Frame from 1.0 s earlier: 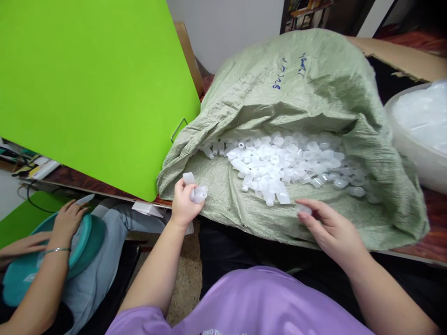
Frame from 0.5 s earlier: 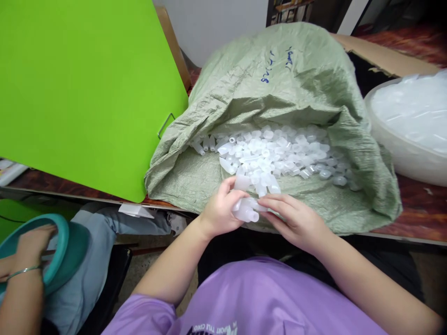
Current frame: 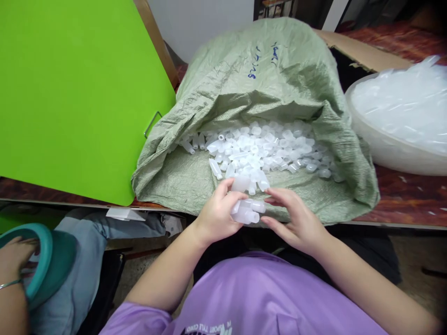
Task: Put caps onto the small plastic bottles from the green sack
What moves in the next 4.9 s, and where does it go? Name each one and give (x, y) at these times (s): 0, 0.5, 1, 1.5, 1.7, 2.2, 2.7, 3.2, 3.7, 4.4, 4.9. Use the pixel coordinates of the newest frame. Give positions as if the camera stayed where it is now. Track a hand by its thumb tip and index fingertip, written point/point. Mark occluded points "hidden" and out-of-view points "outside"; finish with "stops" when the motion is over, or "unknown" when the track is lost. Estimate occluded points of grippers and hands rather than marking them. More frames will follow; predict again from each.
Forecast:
bunch of small translucent plastic bottles: (244, 207) (248, 214) (240, 214) (237, 206) (239, 207) (241, 204) (248, 212) (248, 212) (245, 212) (231, 209) (261, 241)
small translucent plastic cap: (261, 206) (263, 214) (254, 212) hidden hidden hidden hidden hidden hidden hidden hidden
small translucent plastic cap: hidden hidden hidden (262, 178) (258, 179) (252, 208) (260, 217) (259, 220) (253, 219) hidden hidden
small translucent plastic cap: hidden hidden hidden hidden hidden hidden hidden hidden hidden (291, 169) (290, 192)
left hand: (247, 216)/(249, 199) (249, 221)/(250, 205) (245, 220)/(244, 208) (239, 213)/(239, 200) (239, 216)/(241, 203) (236, 215)/(241, 200) (239, 218)/(245, 207) (241, 220)/(246, 209) (242, 219)/(244, 211) (244, 232)/(243, 211) (257, 257)/(264, 245)
right hand: (266, 216)/(261, 198) (266, 217)/(260, 212) (254, 218)/(250, 212) (260, 183)/(257, 173) (256, 183)/(253, 175) (256, 216)/(245, 206) (256, 214)/(261, 218) (257, 226)/(256, 220) (253, 223)/(252, 219) (289, 171)/(291, 166) (287, 197)/(285, 188)

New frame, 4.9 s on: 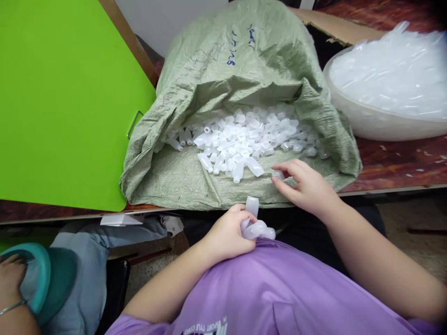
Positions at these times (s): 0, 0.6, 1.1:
bunch of small translucent plastic bottles: (256, 225) (243, 214) (248, 209)
small translucent plastic cap: (277, 175) (274, 183) (277, 194)
left hand: (253, 241)/(258, 229) (263, 231)/(259, 197) (257, 214)/(252, 187)
right hand: (275, 180)/(273, 171) (273, 190)/(270, 179) (274, 205)/(268, 188)

